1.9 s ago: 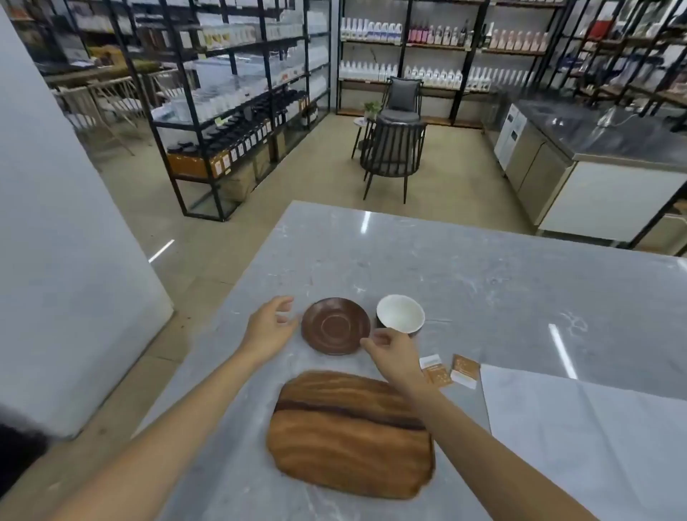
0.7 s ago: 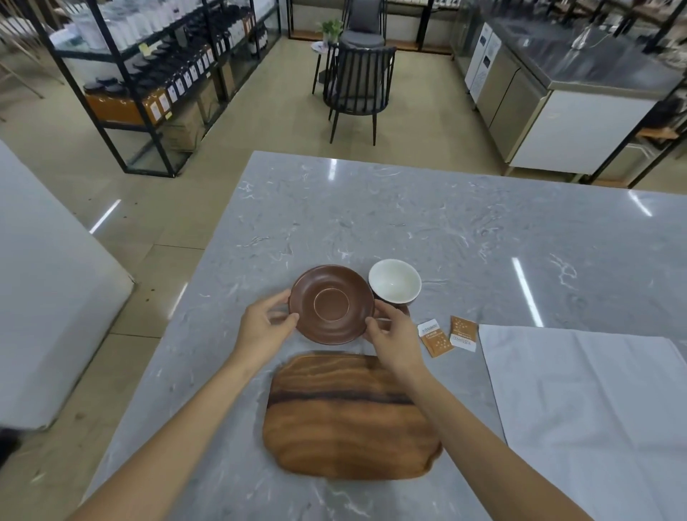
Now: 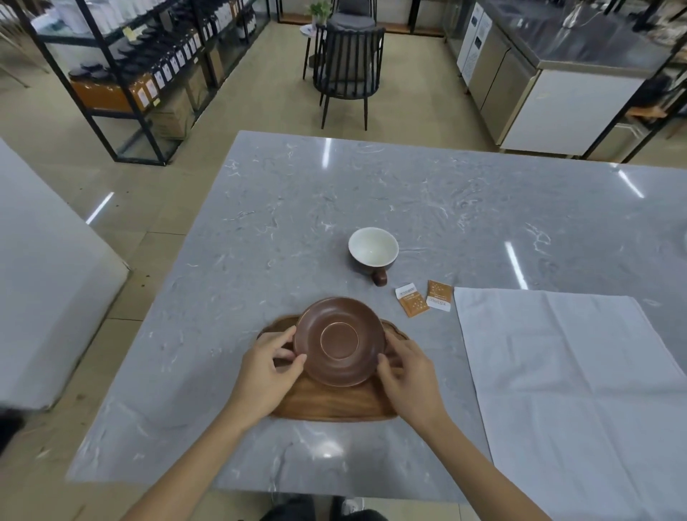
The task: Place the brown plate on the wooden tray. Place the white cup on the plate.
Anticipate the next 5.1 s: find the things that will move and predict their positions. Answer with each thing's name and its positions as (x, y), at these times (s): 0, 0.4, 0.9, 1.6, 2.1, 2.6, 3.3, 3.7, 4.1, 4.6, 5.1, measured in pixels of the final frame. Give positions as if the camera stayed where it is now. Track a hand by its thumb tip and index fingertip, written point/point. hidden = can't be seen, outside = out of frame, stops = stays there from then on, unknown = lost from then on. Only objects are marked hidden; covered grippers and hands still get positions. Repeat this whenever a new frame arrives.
brown saucer plate: (339, 341) (342, 356) (342, 357) (341, 362) (342, 360) (343, 361) (345, 367) stops
cup, white inside and brown outside: (372, 251) (372, 251) (372, 251) (372, 251) (372, 251) (372, 251) (372, 251) (373, 249) (373, 251) (372, 268) (363, 319)
left hand: (301, 360)/(293, 326) (304, 373)/(296, 338) (328, 397)/(300, 332) (331, 404)/(298, 335) (331, 403)/(299, 335) (331, 398)/(300, 335) (355, 276)/(333, 240) (365, 276)/(358, 236) (363, 280)/(363, 237) (368, 304)/(361, 247) (350, 356)/(350, 293)
right hand: (382, 355)/(378, 326) (385, 371)/(381, 342) (357, 392)/(381, 342) (351, 406)/(380, 346) (351, 405)/(378, 348) (356, 403)/(375, 353) (395, 273)/(409, 252) (377, 276)/(385, 279) (382, 281)/(386, 282) (388, 307)/(390, 309) (372, 365)/(378, 365)

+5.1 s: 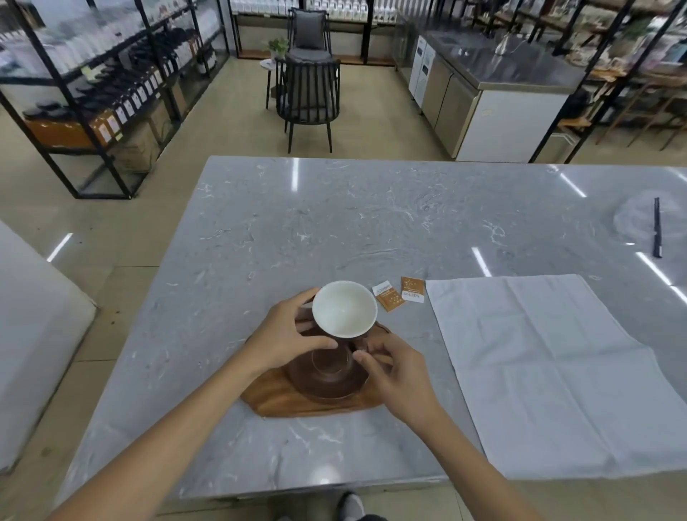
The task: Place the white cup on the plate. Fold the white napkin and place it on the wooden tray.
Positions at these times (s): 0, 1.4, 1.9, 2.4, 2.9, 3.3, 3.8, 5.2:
cup, white inside and brown outside: (345, 312) (331, 346) (330, 345) (343, 349) stops
white cloth napkin: (550, 360) (550, 360) (550, 360) (550, 360) (550, 360) (550, 360) (546, 364) (554, 336)
left hand: (335, 346)/(330, 289) (322, 382)/(313, 318) (322, 383)/(321, 319) (341, 374)/(350, 322) (480, 503)/(496, 436) (465, 520)/(485, 445) (545, 432)/(528, 419) outside
right hand: (357, 352)/(363, 352) (355, 376)/(352, 381) (348, 373)/(355, 322) (395, 390)/(397, 360) (540, 442)/(535, 421) (603, 506)/(588, 425) (639, 415)/(632, 392) (668, 340)/(658, 316)

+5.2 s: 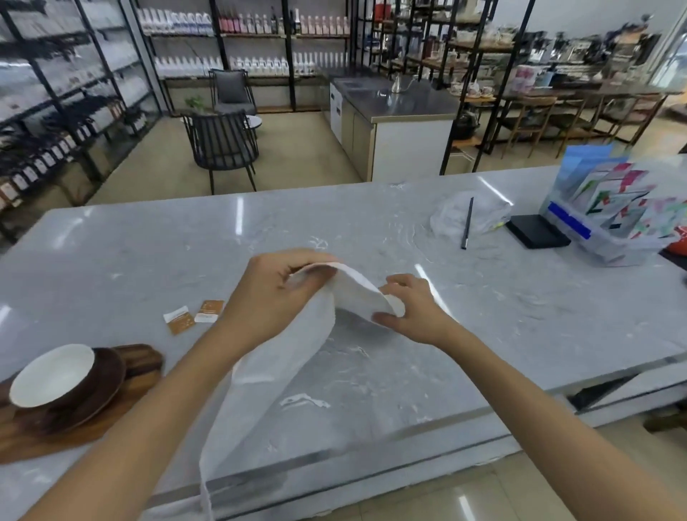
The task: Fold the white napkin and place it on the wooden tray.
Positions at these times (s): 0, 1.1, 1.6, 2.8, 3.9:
white cloth napkin: (295, 333) (266, 274) (300, 324) (322, 296) (248, 276)
left hand: (327, 268)/(339, 269) (65, 159)/(77, 174) (273, 194)/(274, 210) (219, 222)/(210, 202) (140, 161)/(134, 143)
right hand: (376, 320)/(375, 299) (381, 175)/(381, 196) (289, 191)/(279, 205) (334, 152)/(327, 136) (304, 157)/(293, 142)

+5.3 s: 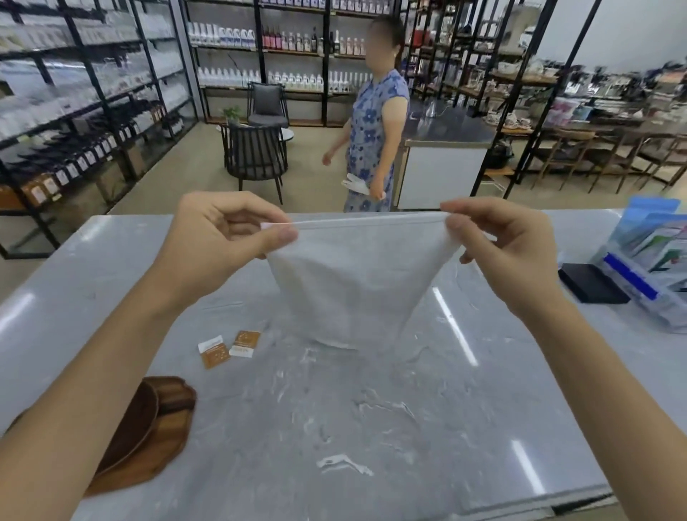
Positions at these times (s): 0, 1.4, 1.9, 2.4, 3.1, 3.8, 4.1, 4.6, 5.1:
white cloth napkin: (356, 279) (372, 362) (371, 369) (370, 371) (371, 370) (369, 366) (372, 369) (380, 393) (370, 384)
left hand: (296, 231)/(294, 222) (325, 397)/(337, 391) (339, 415)/(350, 398) (338, 415)/(351, 396) (335, 478)/(339, 465) (318, 447)/(337, 443) (320, 474)/(333, 458) (331, 380)/(329, 375) (331, 335)/(331, 332)
right hand: (454, 215)/(445, 202) (347, 422)/(349, 433) (335, 463)/(329, 461) (337, 481)/(330, 469) (399, 472)/(396, 460) (420, 461)/(408, 448) (434, 458)/(428, 450) (443, 380)/(440, 379) (415, 338)/(413, 332)

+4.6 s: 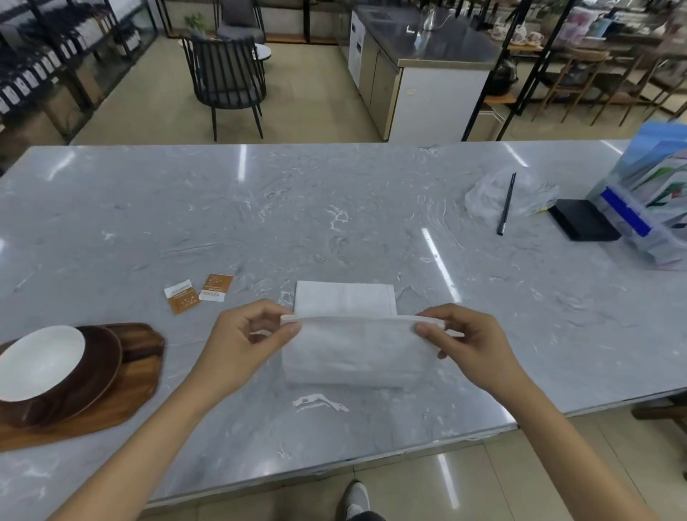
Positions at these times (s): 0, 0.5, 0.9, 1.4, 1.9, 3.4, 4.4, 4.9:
white cloth napkin: (352, 338) (348, 326) (348, 328) (348, 327) (353, 310) (325, 312) (292, 371) (287, 366)
left hand: (299, 326)/(296, 321) (307, 278)/(307, 275) (316, 305)/(319, 292) (315, 385)/(325, 367) (328, 328)/(336, 322) (300, 240)/(290, 201) (276, 373)/(270, 372) (265, 368)/(248, 351)
right hand: (420, 324)/(417, 323) (396, 279)/(394, 273) (382, 319)/(387, 299) (389, 387)/(387, 380) (393, 317)/(391, 308) (338, 254)/(333, 238) (312, 362)/(304, 351) (313, 370)/(315, 341)

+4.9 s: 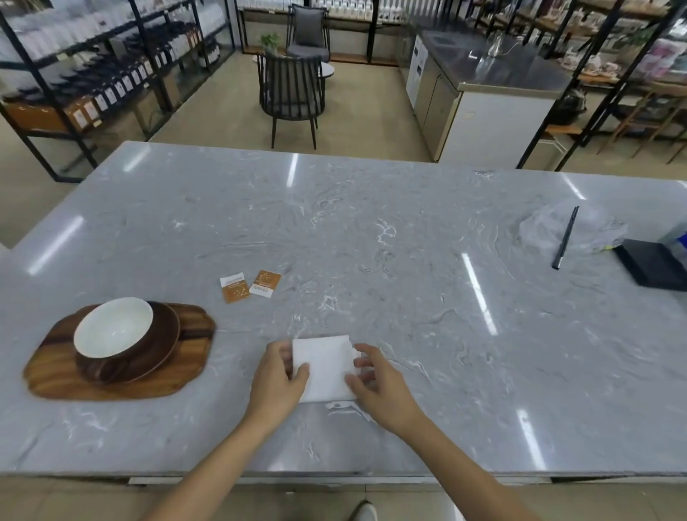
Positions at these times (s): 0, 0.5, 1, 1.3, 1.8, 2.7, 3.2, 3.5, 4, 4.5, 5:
white cloth napkin: (324, 368) (335, 363) (358, 288) (357, 275) (362, 272) (354, 384) (351, 391) (355, 390) (354, 386) (354, 379) (357, 371)
left hand: (304, 366)/(290, 348) (324, 348)/(327, 340) (343, 328)/(341, 292) (338, 294)/(340, 275) (337, 255)/(339, 240) (330, 369)/(330, 368) (329, 372)/(325, 357) (338, 368)/(334, 363) (344, 396)/(349, 380) (334, 395)/(341, 384) (332, 369)/(342, 351)
right hand: (349, 376)/(354, 349) (340, 361)/(344, 329) (363, 247)/(378, 259) (384, 227)/(388, 217) (370, 237)/(368, 228) (374, 354)/(370, 342) (377, 365)/(379, 349) (381, 366)/(382, 370) (360, 397)/(365, 380) (374, 391)/(371, 385) (371, 359)/(375, 351)

